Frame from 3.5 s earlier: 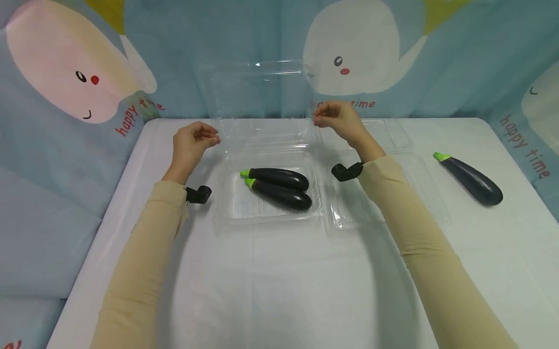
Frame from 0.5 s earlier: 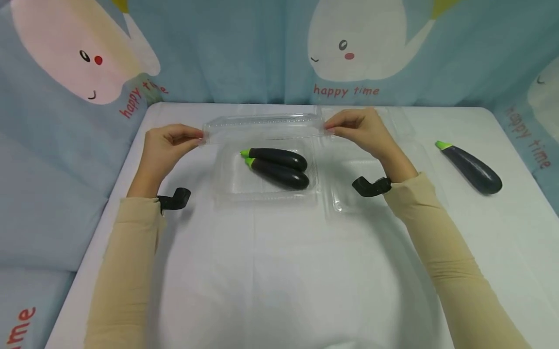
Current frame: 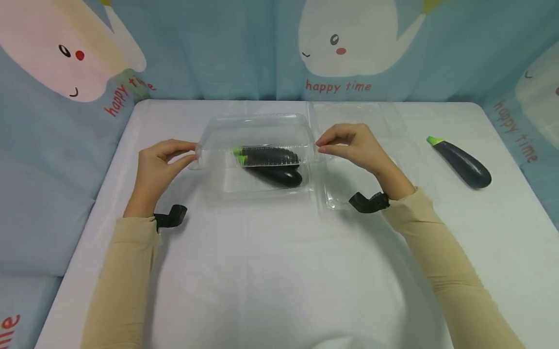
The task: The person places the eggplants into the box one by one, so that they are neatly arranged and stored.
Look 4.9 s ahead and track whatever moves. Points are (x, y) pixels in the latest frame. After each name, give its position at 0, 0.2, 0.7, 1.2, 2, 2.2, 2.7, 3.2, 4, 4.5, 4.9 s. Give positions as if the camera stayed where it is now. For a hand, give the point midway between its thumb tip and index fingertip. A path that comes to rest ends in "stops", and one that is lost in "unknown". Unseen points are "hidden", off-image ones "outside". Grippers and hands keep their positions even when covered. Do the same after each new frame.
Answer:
left hand: (188, 150) (190, 157) (195, 171) (196, 189) (204, 196) (203, 192) (201, 189) (196, 186) (285, 229) (323, 215) (333, 210)
right hand: (315, 146) (316, 155) (314, 174) (313, 180) (313, 180) (313, 179) (311, 179) (316, 175) (381, 166) (409, 164) (430, 158)

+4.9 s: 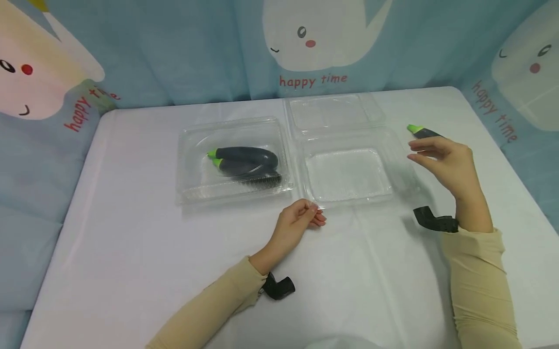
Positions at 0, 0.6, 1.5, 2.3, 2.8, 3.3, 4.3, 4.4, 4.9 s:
dark purple eggplant with green stem: (438, 142) (438, 142) (438, 142) (443, 148) (443, 148) (443, 141) (434, 131) (431, 129) (409, 136)
right hand: (409, 150) (447, 146) (465, 146) (458, 150) (459, 151) (456, 147) (448, 137) (447, 136) (425, 140)

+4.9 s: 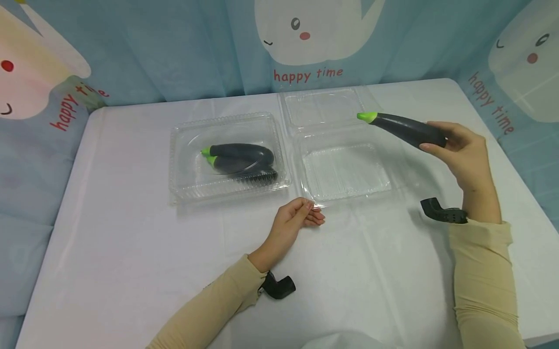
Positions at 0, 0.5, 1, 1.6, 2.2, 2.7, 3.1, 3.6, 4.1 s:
dark purple eggplant with green stem: (406, 130) (378, 148) (358, 172) (353, 178) stops
right hand: (423, 133) (396, 148) (373, 169) (366, 176) (372, 167) (397, 141) (403, 119) (394, 103) unknown

